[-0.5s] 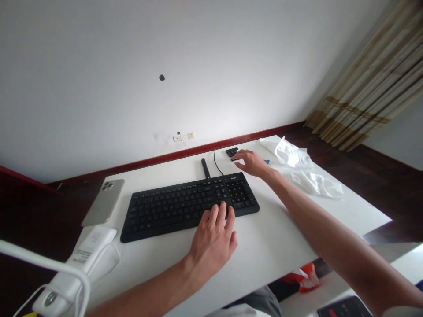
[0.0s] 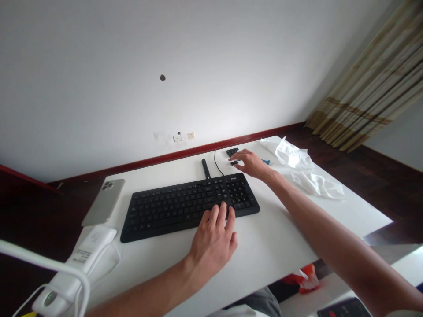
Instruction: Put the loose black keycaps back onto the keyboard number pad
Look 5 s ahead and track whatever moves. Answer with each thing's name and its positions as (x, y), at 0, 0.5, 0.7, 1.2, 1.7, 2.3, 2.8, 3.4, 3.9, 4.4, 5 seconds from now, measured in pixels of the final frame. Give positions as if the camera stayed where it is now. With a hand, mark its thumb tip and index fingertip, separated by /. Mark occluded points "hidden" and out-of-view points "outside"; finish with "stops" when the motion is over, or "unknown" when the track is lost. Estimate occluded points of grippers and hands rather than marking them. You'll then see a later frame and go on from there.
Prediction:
small black keycap: (235, 163) (233, 166) (228, 178) (234, 197) (232, 199) hidden hidden hidden hidden hidden hidden
left hand: (235, 231)/(233, 209) (235, 231)/(233, 209) (235, 231)/(232, 209) (235, 233)/(237, 226) (236, 234)/(236, 227) (237, 234)/(236, 226) (237, 234)/(237, 225) (237, 234)/(237, 224) (236, 234)/(237, 225) (236, 233)/(239, 221) (240, 233)/(246, 206)
right hand: (236, 165)/(228, 162) (233, 168)/(229, 165) (233, 182)/(228, 178) (238, 199)/(234, 197) (235, 201)/(233, 200) (237, 200)/(233, 203) (238, 199)/(233, 203) (237, 200)/(234, 203) (236, 200)/(233, 202) (233, 195)/(229, 192) (234, 158)/(248, 165)

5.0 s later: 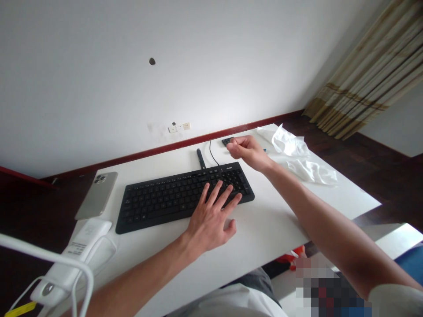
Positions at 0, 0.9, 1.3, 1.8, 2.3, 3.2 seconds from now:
right hand: (228, 146)/(243, 153) (233, 141)/(240, 147) (237, 148)/(233, 149) (236, 151)/(231, 151) (237, 153)/(233, 154) (239, 154)/(235, 151)

